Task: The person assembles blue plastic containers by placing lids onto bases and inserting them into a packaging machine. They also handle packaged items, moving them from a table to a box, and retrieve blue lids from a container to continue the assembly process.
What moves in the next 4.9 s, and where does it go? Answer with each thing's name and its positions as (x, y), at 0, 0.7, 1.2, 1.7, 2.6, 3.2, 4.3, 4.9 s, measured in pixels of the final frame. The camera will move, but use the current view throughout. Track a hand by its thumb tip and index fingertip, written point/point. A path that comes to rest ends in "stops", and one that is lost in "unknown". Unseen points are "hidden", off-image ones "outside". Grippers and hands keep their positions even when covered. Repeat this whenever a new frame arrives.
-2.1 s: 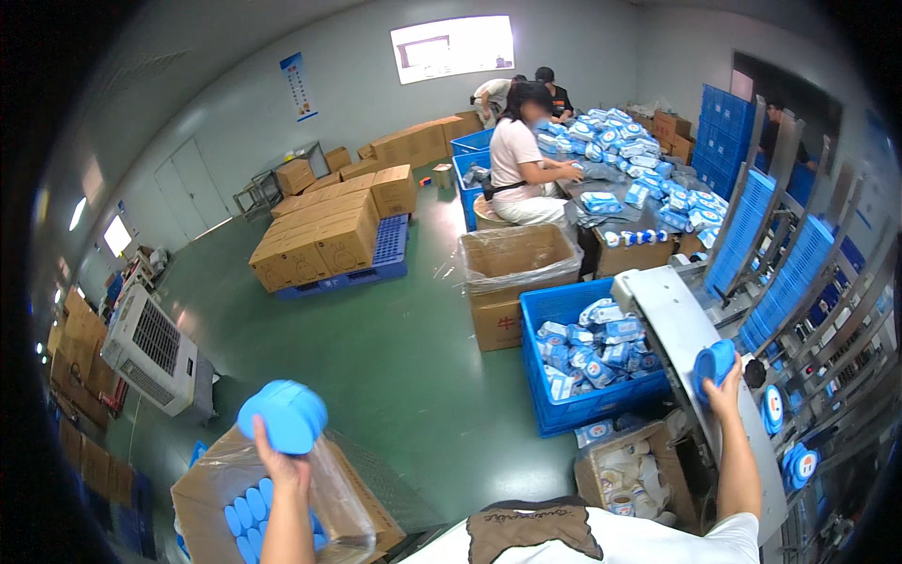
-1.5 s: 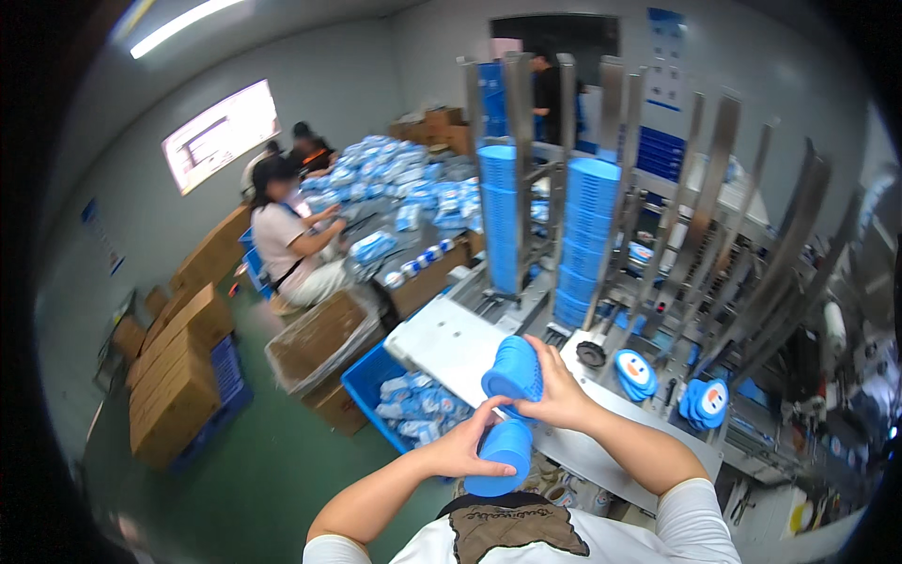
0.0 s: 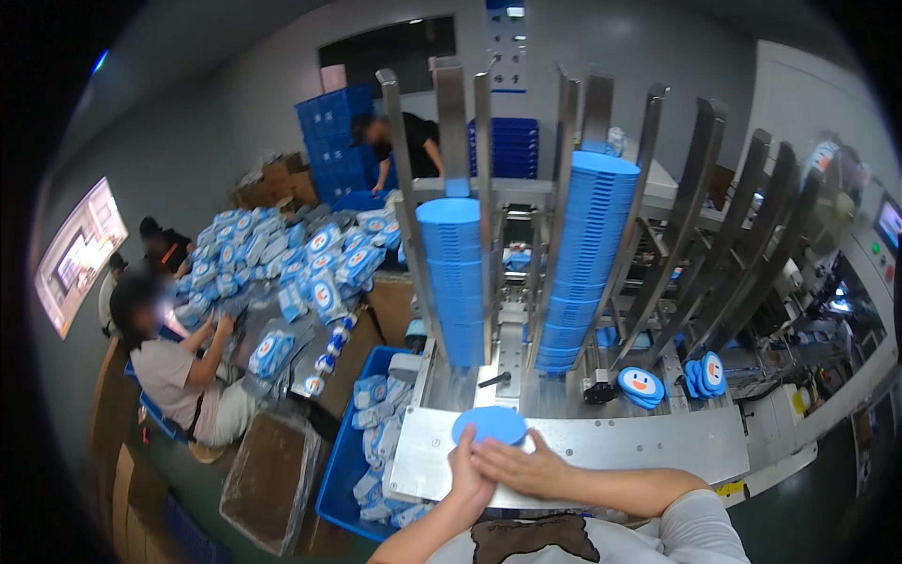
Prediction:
stack of blue oval lids: (489, 430) (483, 427) (427, 28) (440, 192) hidden hidden hidden hidden
left hand: (470, 431)/(484, 431) (480, 462)/(482, 461) (462, 463)/(454, 464) (463, 466)/(456, 466) (539, 503)/(534, 495) outside unknown
right hand: (501, 473)/(477, 459) (496, 460)/(496, 393) (467, 53)/outside (442, 236)/(441, 159) (621, 519)/(604, 503) outside unknown

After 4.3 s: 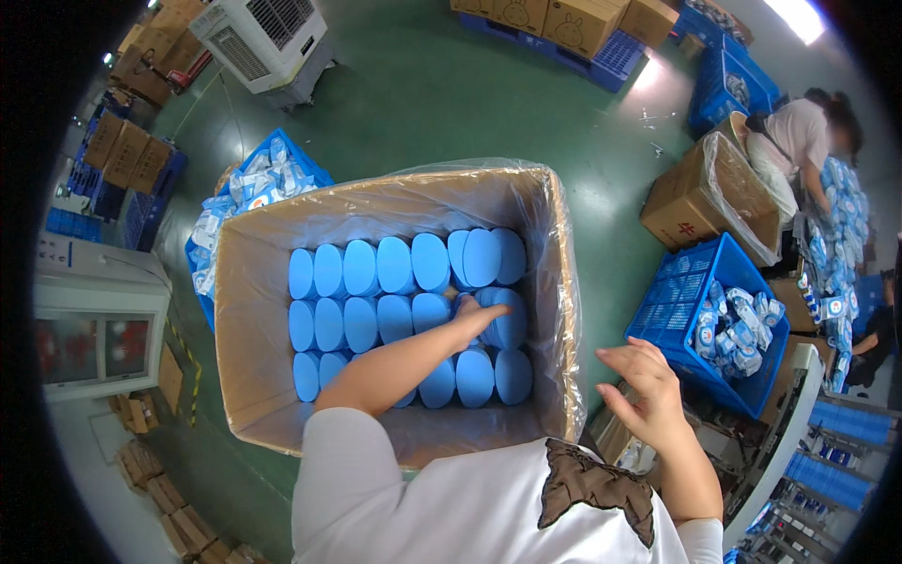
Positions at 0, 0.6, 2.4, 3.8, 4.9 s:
stack of blue oval lids: (500, 317) (490, 260) (797, 476) hidden hidden
stack of blue oval lids: hidden hidden (747, 479) (789, 364) (802, 446)
left hand: (504, 307)/(482, 301) (420, 247)/(481, 251) (749, 497)/(772, 478) (808, 359)/(795, 349) (819, 428)/(819, 416)
right hand: (603, 389)/(605, 357) (518, 301)/(496, 250) (772, 482)/(798, 475) unknown

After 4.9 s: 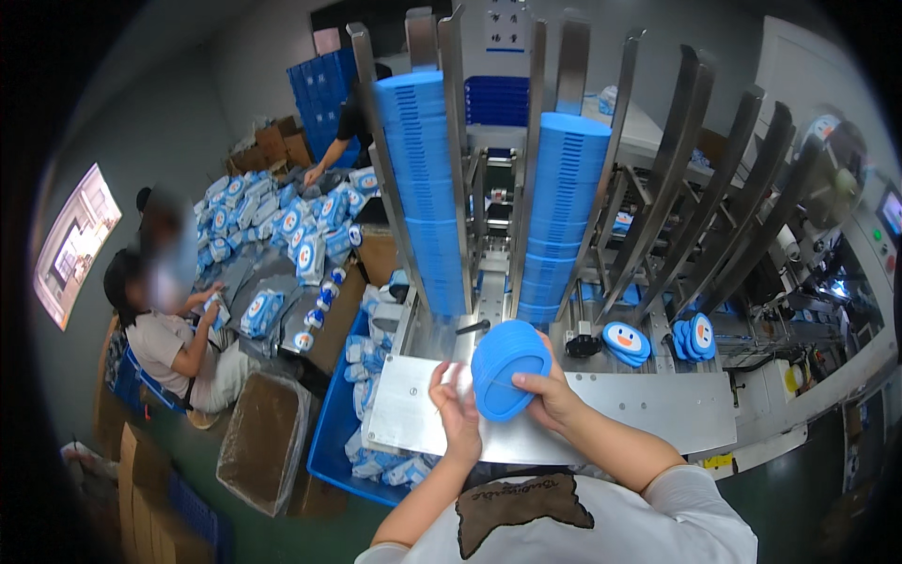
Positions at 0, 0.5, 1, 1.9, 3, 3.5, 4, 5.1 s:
stack of blue oval lids: (510, 369) (487, 363) (497, 350) (605, 119) hidden hidden hidden hidden
left hand: (472, 396)/(452, 387) (494, 393)/(453, 378) (487, 408)/(479, 406) (484, 419)/(473, 417) outside outside outside outside
right hand: (514, 378)/(520, 333) (487, 378)/(496, 332) (490, 355)/(504, 318) (562, 170)/(594, 123) outside outside (533, 553)/(516, 542) outside/(566, 561)

